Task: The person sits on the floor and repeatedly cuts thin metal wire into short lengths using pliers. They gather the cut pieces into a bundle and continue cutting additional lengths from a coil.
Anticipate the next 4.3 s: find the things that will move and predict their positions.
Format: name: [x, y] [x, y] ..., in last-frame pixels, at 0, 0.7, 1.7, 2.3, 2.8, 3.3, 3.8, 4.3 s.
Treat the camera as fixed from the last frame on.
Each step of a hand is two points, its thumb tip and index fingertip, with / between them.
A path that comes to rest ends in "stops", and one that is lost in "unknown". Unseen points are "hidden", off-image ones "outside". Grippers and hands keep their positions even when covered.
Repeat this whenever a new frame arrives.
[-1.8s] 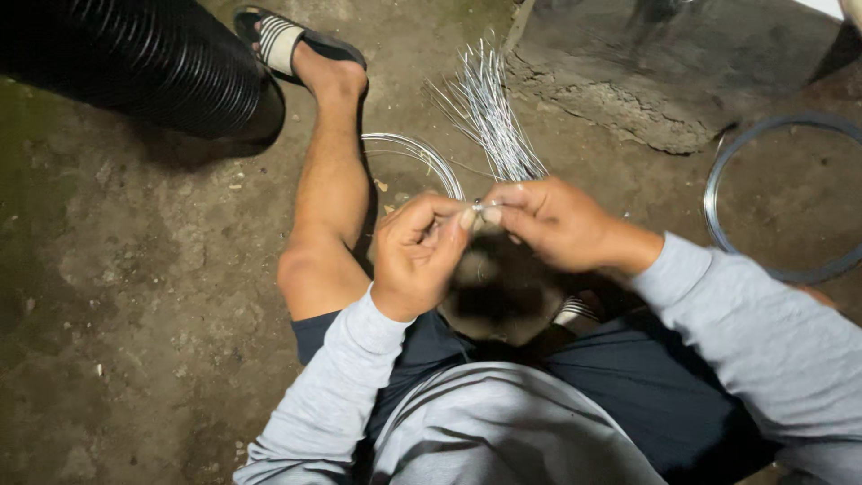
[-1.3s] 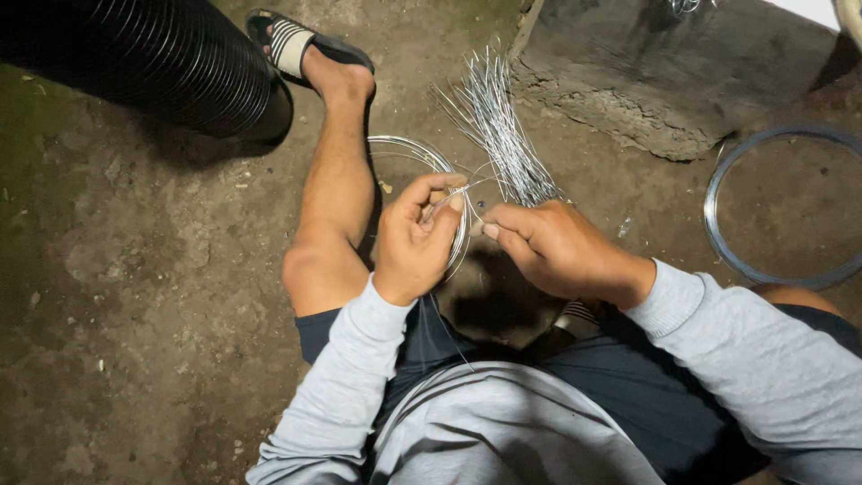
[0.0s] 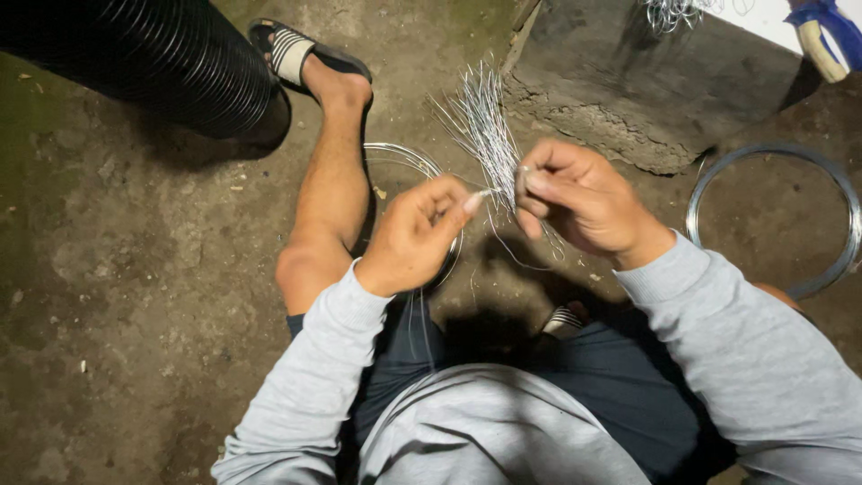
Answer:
pliers with blue and cream handles: [822, 27] [822, 27] [822, 27] [821, 13] [684, 103] [477, 238] [470, 245] [475, 250]
thin silver wire strand: [493, 191] [548, 238] [372, 143] [443, 181] [531, 100] [414, 193] [537, 77] [529, 130]
left hand: [474, 207]/[474, 218] [411, 263]/[397, 260] [434, 186]/[443, 184] [432, 211]/[443, 194] [400, 200]/[403, 190] [406, 207]/[403, 202] [432, 223]/[431, 218] [432, 232]/[431, 225]
right hand: [530, 179]/[527, 190] [663, 217]/[708, 241] [526, 216]/[546, 199] [781, 66]/[813, 38] [729, 71]/[739, 56] [497, 256]/[497, 274] [484, 266]/[496, 271] [488, 270]/[489, 290]

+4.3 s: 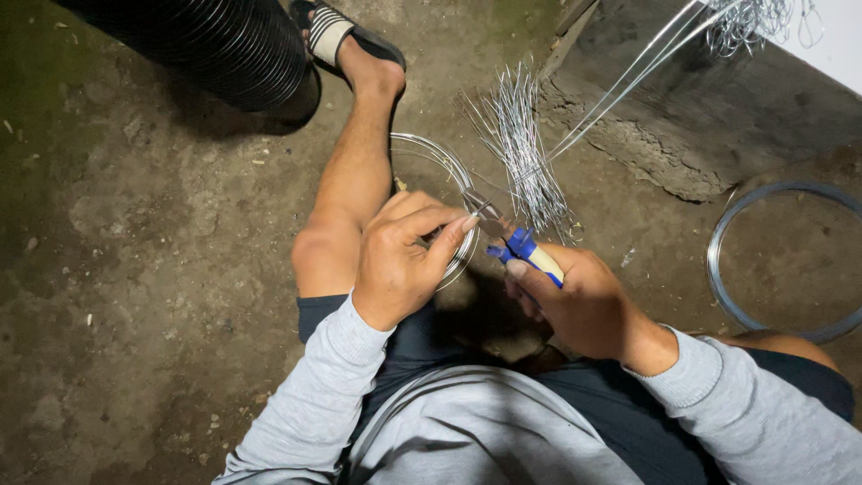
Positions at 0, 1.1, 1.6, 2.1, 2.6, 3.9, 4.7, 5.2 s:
thin silver wire strand: [579, 132] [535, 115] [543, 119] [534, 106] [530, 112] [545, 123] [545, 126] [549, 119]
left hand: [466, 223]/[465, 216] [458, 217]/[475, 226] [469, 220]/[466, 198] [468, 218]/[465, 199] [468, 213]/[467, 203] [473, 212]/[475, 202] [477, 211]/[485, 207] [486, 206]/[496, 207]
right hand: [512, 269]/[510, 289] [524, 276]/[524, 260] [522, 269]/[527, 252] [516, 269]/[515, 251] [519, 270]/[523, 257] [523, 270]/[523, 239] [525, 271]/[530, 256] [536, 267]/[541, 250]

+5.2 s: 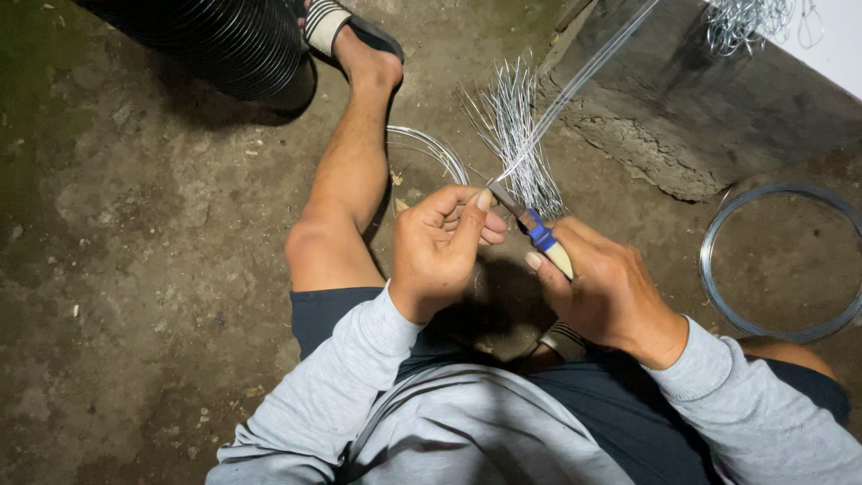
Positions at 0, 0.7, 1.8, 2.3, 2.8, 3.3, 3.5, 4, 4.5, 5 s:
pliers with blue and cream handles: [539, 234] [777, 101] [820, 102] hidden hidden hidden hidden hidden hidden hidden
thin silver wire strand: hidden hidden hidden hidden hidden [453, 262] [528, 237] [599, 201] [701, 185] [685, 158]
left hand: [487, 201]/[497, 202] [497, 171]/[514, 169] [728, 12]/[705, 34] [473, 142]/[463, 146] [407, 258]/[396, 263] [438, 250]/[441, 255] [502, 232]/[504, 237] [571, 207]/[578, 217] [531, 303]/[526, 303] [539, 298]/[543, 289]
right hand: [536, 263]/[541, 246] [765, 133]/[771, 133] [817, 125]/[858, 120] unknown

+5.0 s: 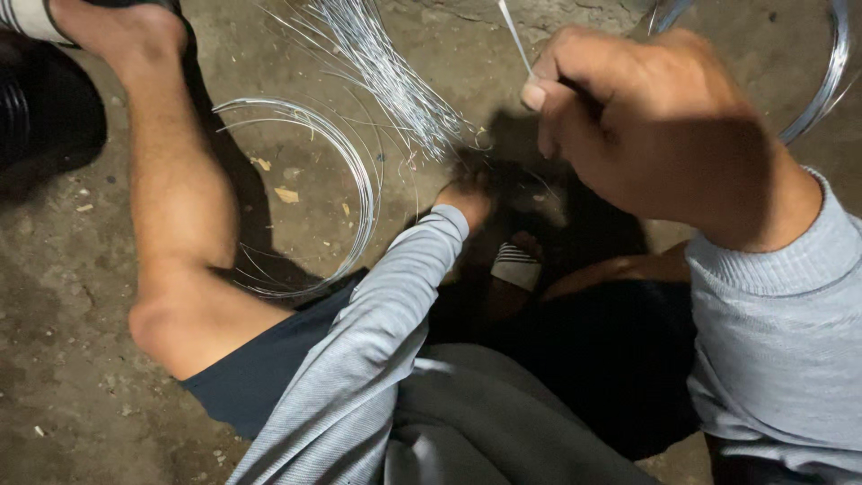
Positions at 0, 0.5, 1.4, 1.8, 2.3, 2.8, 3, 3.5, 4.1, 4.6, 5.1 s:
thin silver wire strand: [519, 47] [489, 65] [324, 221] [241, 226] [150, 222] [200, 268] [192, 263] [209, 243] [206, 234] [205, 239] [214, 234]
left hand: [487, 197]/[489, 183] [503, 231]/[520, 212] [320, 242]/[308, 219] [264, 223]/[270, 211] [50, 179]/[47, 158] outside outside outside outside outside outside
right hand: [537, 89]/[549, 106] [520, 96]/[534, 93] [334, 223]/[331, 199] [305, 264]/[310, 249] [321, 293]/[339, 278] [366, 287]/[367, 282] [371, 286]/[370, 280] [365, 252]/[361, 255] [373, 253]/[376, 263] [383, 255]/[385, 260] [386, 253]/[386, 259]

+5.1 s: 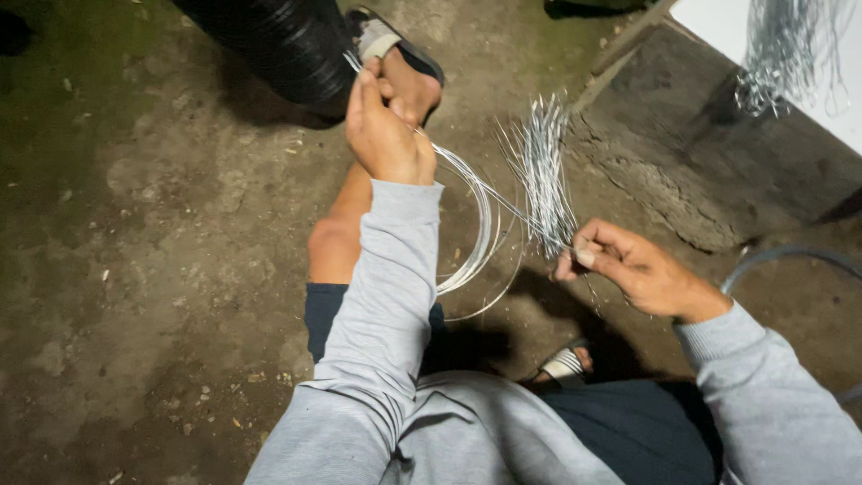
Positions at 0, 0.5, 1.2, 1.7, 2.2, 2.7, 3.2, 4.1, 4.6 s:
thin silver wire strand: [485, 187] [497, 173] [505, 177] [532, 173] [597, 220] [601, 227] [598, 210] [600, 215] [603, 218]
left hand: [364, 75]/[376, 61] [364, 67]/[375, 53] [380, 65]/[394, 54] [539, 221]/[540, 213] [589, 229]/[604, 214] [592, 232]/[601, 222] [584, 220]/[589, 218] [592, 226]/[597, 213] [584, 227]/[587, 216]
right hand: [582, 252]/[569, 261] [606, 229]/[593, 215] [593, 209]/[585, 210] [628, 201]/[621, 203] [610, 221]/[603, 225] [618, 221]/[605, 231] [614, 235]/[609, 207] [608, 216]/[599, 218] [634, 217]/[616, 215]

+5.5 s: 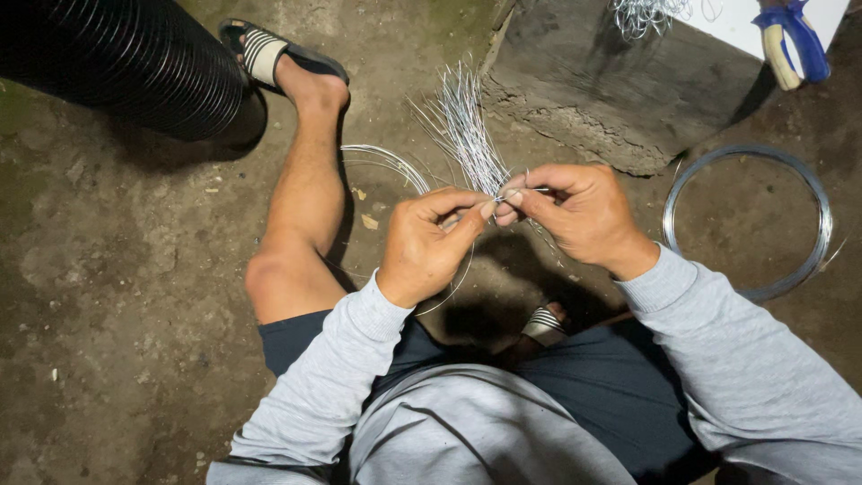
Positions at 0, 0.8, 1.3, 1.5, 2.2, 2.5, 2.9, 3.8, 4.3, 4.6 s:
thin silver wire strand: [498, 199] [487, 205] [502, 220] [505, 223] [487, 205] [490, 202] [492, 204] [481, 215] [489, 217] [506, 240]
left hand: [486, 211]/[491, 205] [476, 211]/[479, 204] [491, 232]/[497, 217] [490, 238]/[497, 223] [472, 210]/[478, 199] [475, 205]/[480, 197] [475, 202]/[477, 194] [468, 220]/[471, 211] [477, 227]/[480, 216] [482, 247]/[491, 240]
right hand: [515, 195]/[507, 195] [509, 228]/[500, 210] [512, 209]/[506, 202] [516, 211]/[510, 216] [505, 219]/[494, 219] [511, 217]/[507, 208] [511, 214]/[512, 207] [496, 224]/[490, 222] [508, 218]/[511, 209] [506, 226]/[500, 224]

